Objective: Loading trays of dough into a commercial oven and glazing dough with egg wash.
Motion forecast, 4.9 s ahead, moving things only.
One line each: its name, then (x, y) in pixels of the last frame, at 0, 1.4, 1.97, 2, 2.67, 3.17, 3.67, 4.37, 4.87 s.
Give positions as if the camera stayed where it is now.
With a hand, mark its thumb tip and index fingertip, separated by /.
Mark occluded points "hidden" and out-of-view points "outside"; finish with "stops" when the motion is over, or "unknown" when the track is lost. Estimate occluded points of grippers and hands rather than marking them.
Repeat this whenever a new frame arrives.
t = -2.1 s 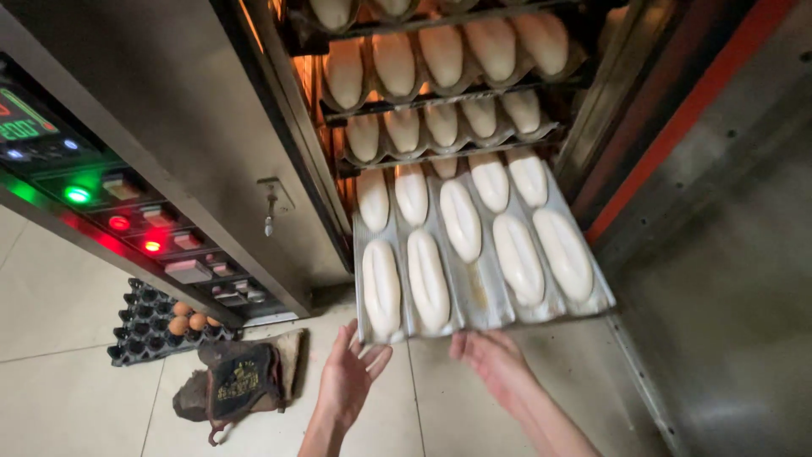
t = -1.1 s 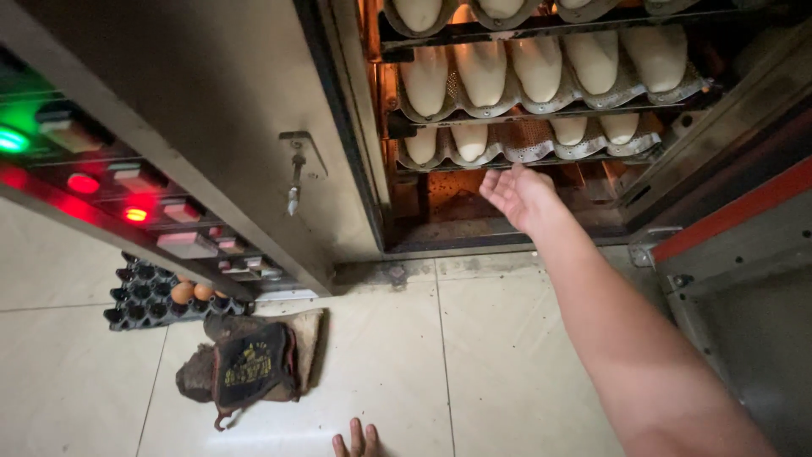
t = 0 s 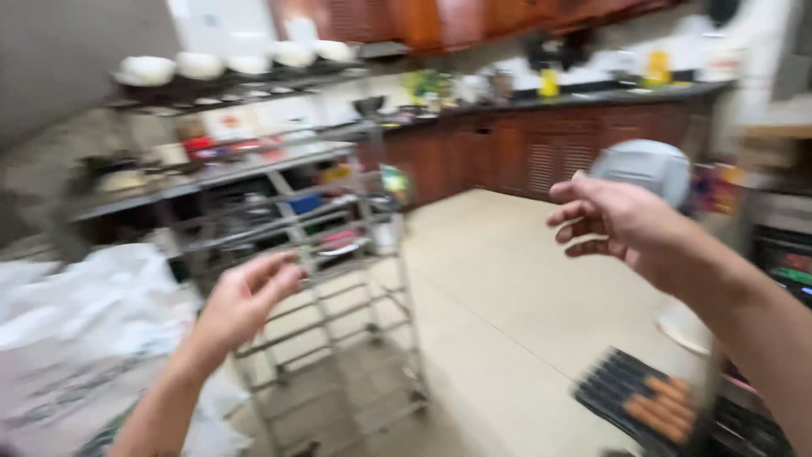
perforated baguette tray of dough: (241, 66) (239, 70) (323, 141) (341, 154) outside outside outside outside outside
left hand: (290, 276)/(300, 259) (114, 94)/(138, 116) (121, 257)/(159, 263) (130, 275)/(170, 280) outside unknown
right hand: (579, 175)/(553, 198) (378, 52)/(364, 66) (625, 168)/(579, 176) (664, 191)/(609, 197) unknown

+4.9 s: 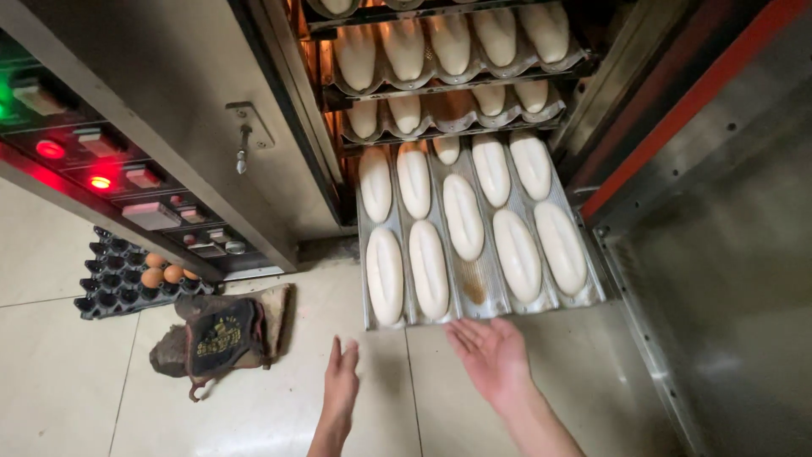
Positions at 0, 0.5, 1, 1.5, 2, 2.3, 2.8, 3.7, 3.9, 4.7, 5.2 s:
perforated baguette tray of dough: (462, 216) (453, 166) (449, 155) (450, 161) (450, 161) (450, 161) (450, 161) (450, 161) (450, 161) hidden hidden
steel oven door with window: (723, 279) (723, 279) (723, 279) (723, 279) (723, 279) (723, 279) (723, 279) outside (729, 288) (514, 88) (486, 102)
left hand: (353, 351)/(347, 343) (343, 430)/(354, 388) (343, 417)/(356, 389) (345, 370)/(337, 371) (464, 388)/(460, 326) (472, 435)/(457, 354) (468, 447)/(445, 360) outside/(265, 405) outside/(204, 430) (203, 413)/(196, 377) (223, 383)/(206, 348)
right hand: (496, 318)/(463, 318) (470, 192)/(447, 199) (455, 166)/(440, 173) (510, 293)/(497, 280) outside outside outside outside outside (271, 228)/(310, 235) (275, 184)/(313, 195)

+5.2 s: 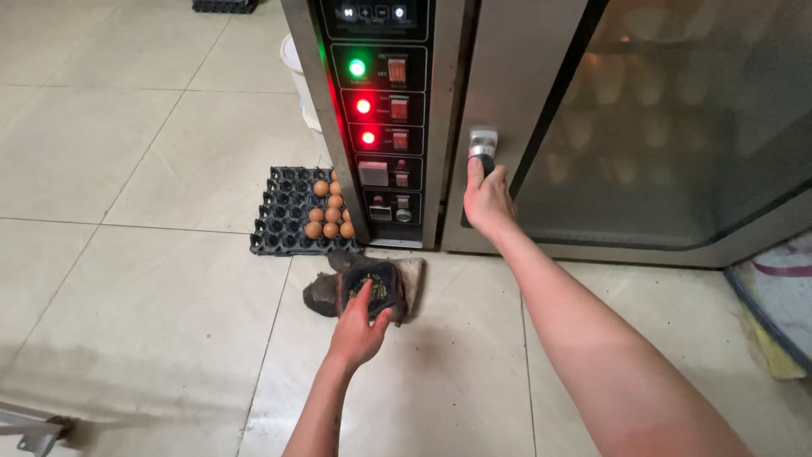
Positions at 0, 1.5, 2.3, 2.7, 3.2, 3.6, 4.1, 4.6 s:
steel oven door with window: (660, 127) (561, 167) stops
left hand: (388, 313)/(370, 285) (297, 344)/(276, 310) (300, 334)/(279, 300) (298, 332)/(278, 298) (303, 325)/(283, 293) (305, 326)/(285, 294) (309, 327)/(291, 295) (310, 331)/(292, 301)
right hand: (476, 161)/(488, 178) (400, 212)/(410, 184) (405, 211)/(413, 188) (409, 214)/(414, 189) (403, 212)/(413, 187) stops

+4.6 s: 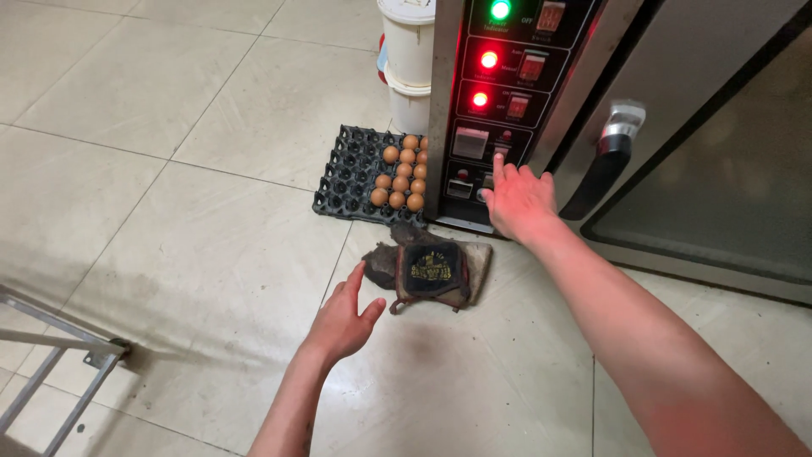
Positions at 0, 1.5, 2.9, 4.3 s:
left hand: (381, 299)/(362, 264) (372, 302)/(354, 267) (383, 303)/(364, 270) (319, 330)/(303, 295)
right hand: (489, 189)/(501, 158) (497, 190)/(503, 159) (491, 191)/(500, 157) (476, 220)/(487, 183)

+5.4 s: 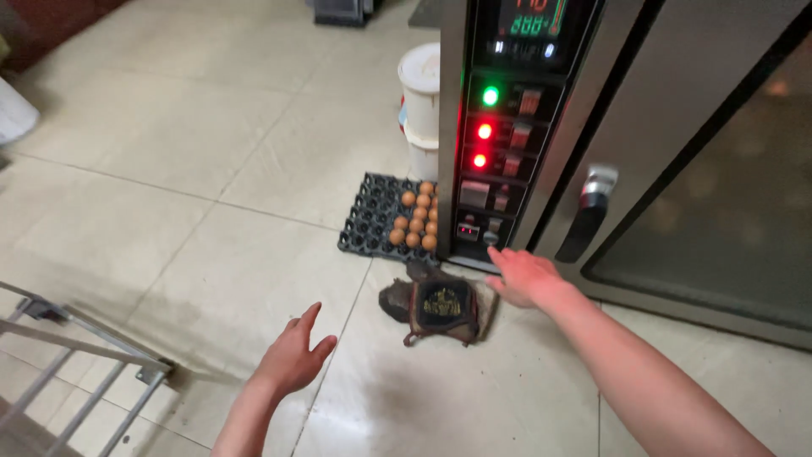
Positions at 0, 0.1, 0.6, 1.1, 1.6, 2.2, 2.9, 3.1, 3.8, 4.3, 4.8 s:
left hand: (329, 340)/(314, 308) (314, 341)/(298, 307) (150, 393)/(127, 346) outside outside unknown
right hand: (490, 279)/(493, 247) (492, 280)/(500, 257) (553, 265)/(562, 264) (758, 363)/(749, 360) (746, 402)/(739, 396) unknown

